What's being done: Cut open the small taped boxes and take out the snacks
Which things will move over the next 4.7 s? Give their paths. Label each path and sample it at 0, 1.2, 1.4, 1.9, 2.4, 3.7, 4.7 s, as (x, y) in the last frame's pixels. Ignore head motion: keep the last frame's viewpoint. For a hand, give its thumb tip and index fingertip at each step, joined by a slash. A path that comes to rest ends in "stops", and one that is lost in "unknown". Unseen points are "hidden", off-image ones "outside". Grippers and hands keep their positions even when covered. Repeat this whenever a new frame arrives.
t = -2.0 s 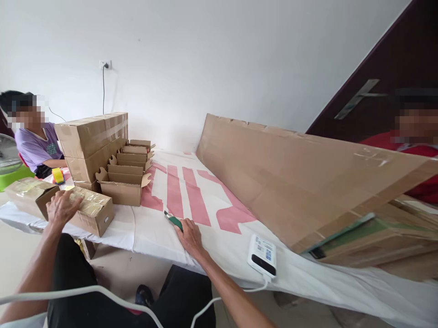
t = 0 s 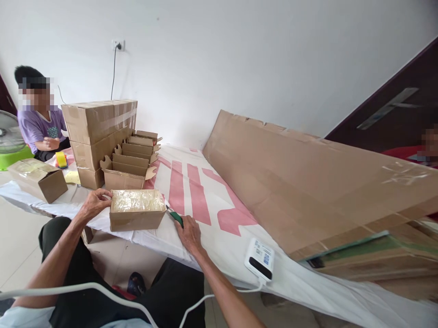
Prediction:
green utility knife: (177, 217) (178, 215) (174, 217) (167, 235) (167, 232) (136, 198) (152, 198)
left hand: (115, 202)/(112, 199) (121, 205)/(124, 197) (121, 207)/(125, 198) (119, 209)/(123, 201) (118, 208)/(122, 200) (118, 213)/(121, 204) (117, 213)/(120, 206)
right hand: (178, 221)/(178, 220) (176, 217)/(176, 218) (169, 215)/(169, 220) (165, 224)/(164, 234) (168, 223)/(164, 233) (138, 200)/(137, 202) (157, 198)/(160, 201)

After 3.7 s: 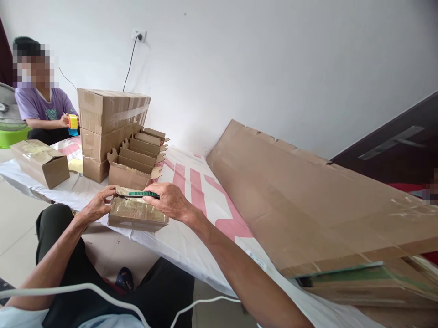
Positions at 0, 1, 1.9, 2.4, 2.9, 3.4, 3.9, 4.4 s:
green utility knife: (142, 194) (158, 197) (173, 202) (183, 204) (197, 199) (152, 198) (157, 199) (201, 200)
left hand: (121, 207)/(125, 198) (120, 207)/(124, 200) (120, 207)/(126, 200) (118, 207)/(125, 200) (122, 209)/(128, 198) (121, 209)/(127, 199) (119, 209)/(128, 198) (120, 206)/(128, 186)
right hand: (145, 197)/(143, 199) (163, 197)/(166, 201) (176, 202)/(177, 205) (189, 203)/(189, 207) (198, 200)/(191, 199) (156, 199)/(154, 200) (161, 201)/(160, 201) (203, 201)/(197, 201)

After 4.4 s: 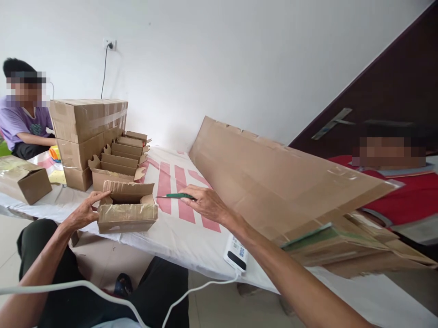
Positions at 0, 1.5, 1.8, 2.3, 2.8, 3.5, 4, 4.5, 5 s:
green utility knife: (179, 196) (183, 227) stops
left hand: (105, 213)/(113, 193) (108, 212)/(111, 188) (112, 195)/(107, 180) (119, 188)/(113, 187) (117, 183)/(114, 184) (118, 182)/(117, 180) (129, 186)/(123, 190) (135, 185)/(131, 189) (135, 185)/(137, 188)
right hand: (183, 197)/(178, 198) (144, 224)/(149, 203) (146, 216)/(149, 202) (142, 198)/(144, 194) (146, 189)/(146, 192) (147, 189)/(145, 191) (144, 186)/(143, 192) (139, 184)/(140, 191) (140, 183)/(140, 189)

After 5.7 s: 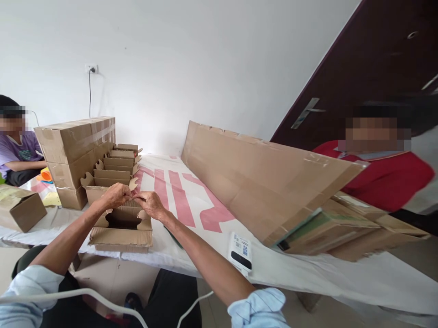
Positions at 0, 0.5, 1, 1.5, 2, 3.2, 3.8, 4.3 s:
left hand: (129, 196)/(129, 201) (127, 206)/(128, 204) (119, 227)/(117, 236) (101, 223)/(98, 231) (100, 221)/(95, 230) (105, 220)/(102, 229) (121, 226)/(117, 236) (131, 191)/(129, 197)
right hand: (134, 198)/(130, 199) (138, 263)/(131, 228) (137, 227)/(134, 231) (135, 219)/(135, 227) (133, 222)/(134, 226) (132, 221)/(133, 229) (131, 227)/(135, 235) (129, 237)/(133, 240)

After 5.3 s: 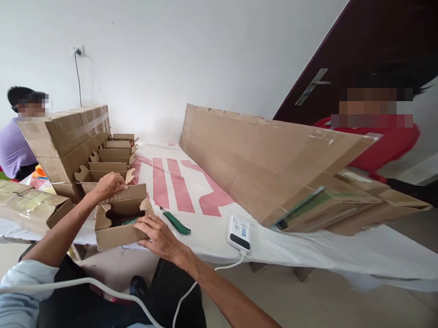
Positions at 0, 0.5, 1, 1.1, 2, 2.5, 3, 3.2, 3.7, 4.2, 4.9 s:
small taped cardboard box: (123, 220) (126, 220) (128, 227) (129, 227) (126, 221) stops
white and green drink carton: (127, 222) (127, 222) (127, 222) (127, 222) (116, 228) (113, 216) (121, 204) (122, 203) (125, 188) (129, 177) (129, 181)
left hand: (126, 187)/(123, 190) (123, 222)/(116, 229) (110, 230)/(112, 232) (104, 226)/(108, 228) (114, 238)/(106, 235) (114, 236)/(106, 234) (117, 224)/(113, 213) (126, 219)/(120, 198) (132, 203)/(125, 179) (132, 197)/(128, 171) (132, 196)/(134, 181)
right hand: (136, 243)/(131, 227) (138, 248)/(132, 233) (142, 258)/(133, 247) (141, 257)/(133, 245) (129, 227)/(128, 228) (126, 223)/(124, 217) (127, 200)/(127, 195) (126, 198)/(125, 195) (125, 193)/(123, 178) (131, 189)/(134, 168) (131, 188)/(128, 174)

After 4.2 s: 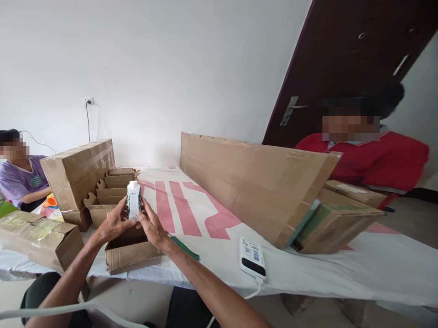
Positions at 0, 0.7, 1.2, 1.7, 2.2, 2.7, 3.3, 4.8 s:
white and green drink carton: (133, 201) (134, 205) (134, 206) (134, 205) (134, 202) (135, 202) (132, 197) (100, 194)
left hand: (137, 221)/(134, 196) (138, 221)/(139, 205) (138, 221)/(139, 207) (138, 221)/(138, 206) (138, 220)/(137, 200) (139, 222)/(138, 199) (136, 209)/(134, 197) (105, 203)/(100, 199)

